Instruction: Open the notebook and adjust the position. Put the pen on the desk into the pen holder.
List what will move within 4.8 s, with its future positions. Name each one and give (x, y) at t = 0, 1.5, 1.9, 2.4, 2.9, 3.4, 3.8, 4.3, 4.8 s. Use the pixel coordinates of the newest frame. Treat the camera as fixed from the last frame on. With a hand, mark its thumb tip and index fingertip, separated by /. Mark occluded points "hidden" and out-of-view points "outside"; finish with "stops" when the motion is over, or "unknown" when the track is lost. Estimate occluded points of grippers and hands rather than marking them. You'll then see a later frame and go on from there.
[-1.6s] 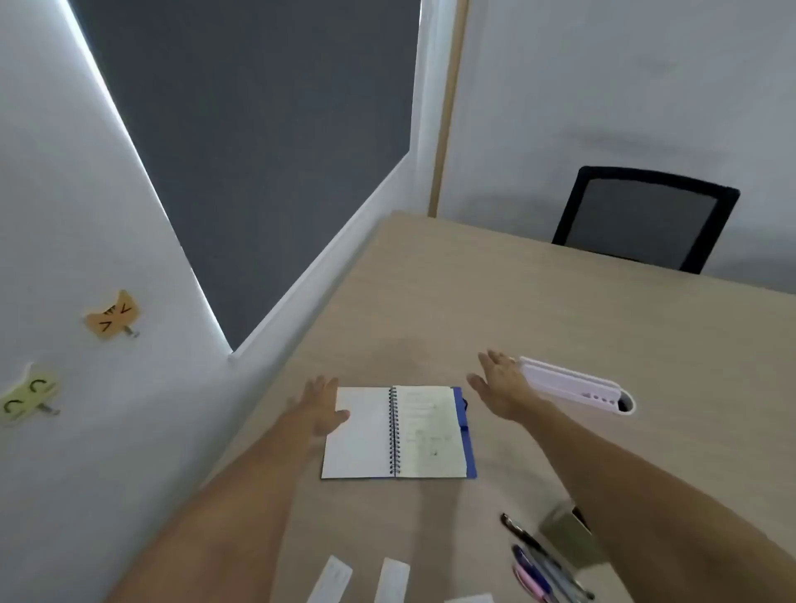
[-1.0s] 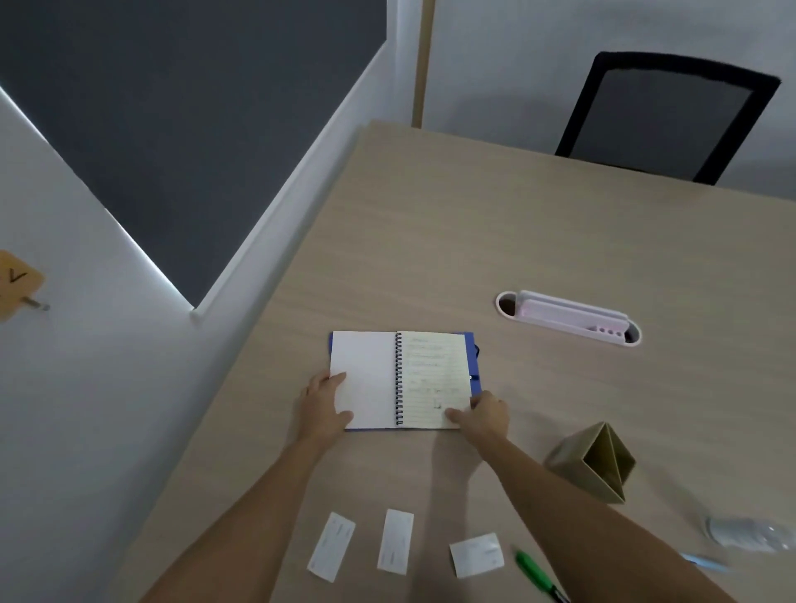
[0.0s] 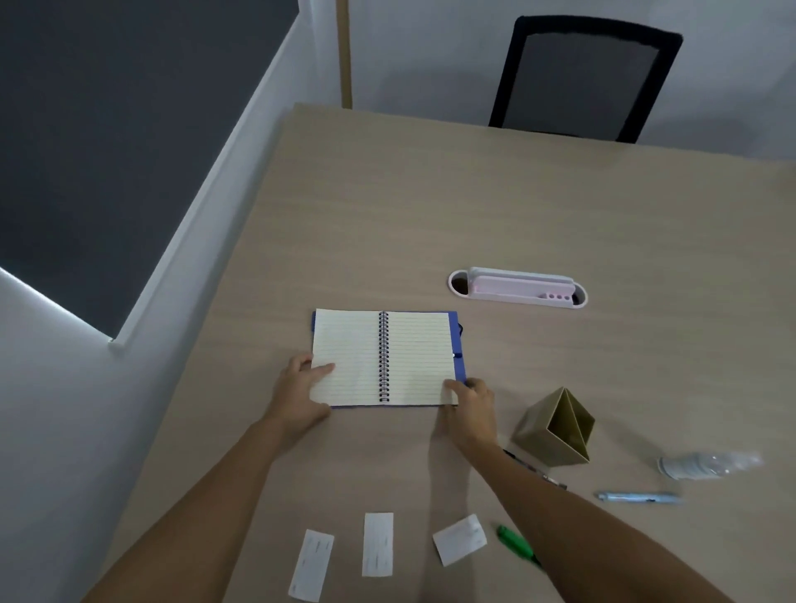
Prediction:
blue spiral notebook: (386, 358) (445, 350) stops
black pen: (535, 469) (542, 475) (601, 444) (561, 424) stops
light blue pen: (638, 497) (664, 515) (707, 433) (629, 424) stops
pink pen: (515, 501) (515, 501) (515, 501) (515, 501) (519, 531) (592, 422) (563, 425) (594, 456) (594, 456)
mint green pen: (598, 528) (598, 528) (598, 528) (598, 528) (604, 500) (709, 434) (641, 424) (621, 438) (621, 438)
green and black marker: (522, 548) (522, 548) (522, 548) (522, 548) (522, 548) (522, 548) (522, 548) (532, 559) (570, 432)
left hand: (327, 413)/(332, 368) (492, 467)/(504, 471) (582, 428)/(581, 422) (517, 453)/(506, 414) (512, 508)/(511, 498) (609, 417)/(612, 406) (592, 430)/(584, 417) (529, 538)/(504, 540) (579, 430)/(584, 427)
right hand: (452, 405)/(448, 385) (635, 509)/(629, 502) (709, 410)/(702, 407) (614, 441)/(620, 405) (630, 513)/(620, 501) (727, 423)/(733, 424) (645, 415)/(635, 415) (600, 499)/(599, 503) (593, 513)/(581, 498)

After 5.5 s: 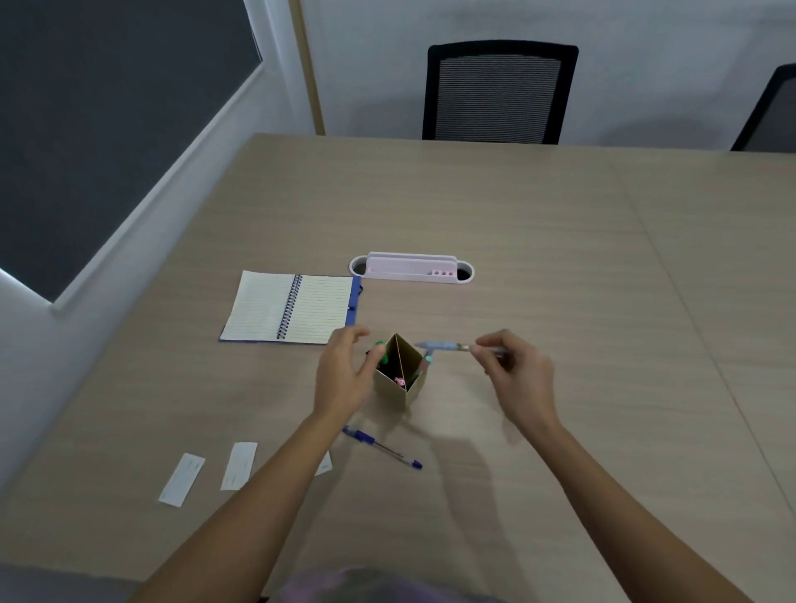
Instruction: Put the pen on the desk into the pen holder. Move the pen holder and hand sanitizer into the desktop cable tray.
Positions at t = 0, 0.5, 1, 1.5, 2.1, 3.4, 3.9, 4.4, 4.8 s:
black pen: (373, 357) (373, 357) (373, 357) (369, 356) (364, 354) (399, 243) stops
light blue pen: (428, 354) (428, 354) (428, 354) (418, 382) (411, 383) (419, 273) stops
pink pen: (399, 380) (399, 380) (399, 380) (373, 389) (368, 386) (386, 263) stops
mint green pen: (425, 362) (425, 362) (425, 362) (383, 397) (378, 395) (390, 276) stops
green and black marker: (384, 357) (383, 356) (383, 356) (380, 356) (388, 353) (410, 248) stops
clear pen with pale blue cap: (460, 347) (418, 359) hidden hidden hidden hidden hidden hidden hidden
dark blue ballpoint pen: (383, 448) (386, 429) (317, 387) (363, 361) (371, 377) (390, 255) stops
gold pen holder: (399, 370) (399, 370) (397, 371) (393, 381) (386, 381) (403, 278) stops
clear hand sanitizer bottle: (530, 397) (530, 397) (530, 397) (530, 397) (530, 397) (530, 397) (530, 397) (464, 306) (446, 271)
left hand: (378, 344)/(369, 335) (353, 430)/(354, 422) (288, 402)/(287, 398) (368, 365)/(369, 361) (374, 389)/(385, 394) (380, 315)/(381, 323) (400, 391)/(387, 361) (400, 395)/(389, 363) (400, 399)/(390, 362)
right hand: (474, 346)/(476, 348) (411, 330)/(409, 335) (419, 389)/(415, 367) (407, 406)/(413, 391) (411, 399)/(402, 384) (426, 321)/(436, 310) (498, 434)/(510, 432) (447, 322)/(463, 314) (435, 289)/(449, 280)

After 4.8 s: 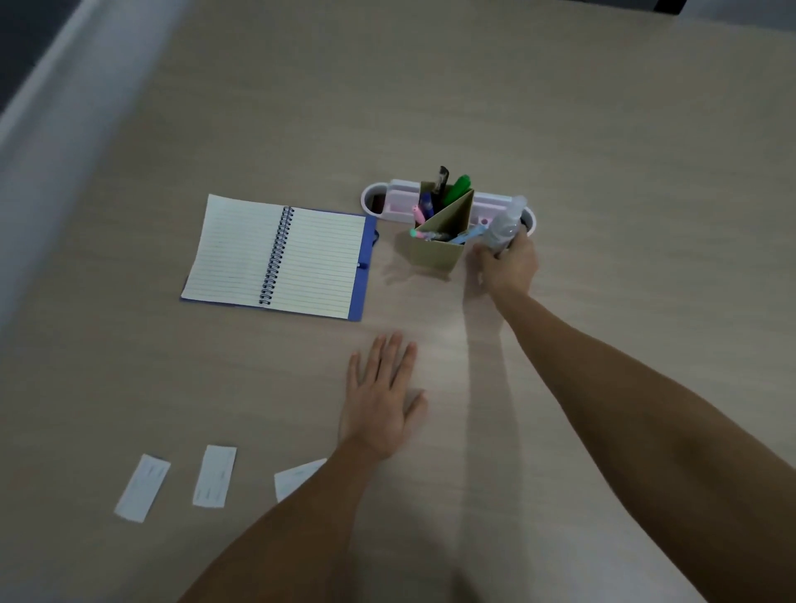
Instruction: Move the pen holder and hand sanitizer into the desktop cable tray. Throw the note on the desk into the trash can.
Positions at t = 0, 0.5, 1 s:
left hand: (419, 397)/(409, 346) (407, 399)/(406, 352) (135, 511)/(163, 438)
right hand: (481, 249)/(500, 236) (502, 303)/(530, 287) (326, 473)/(348, 459)

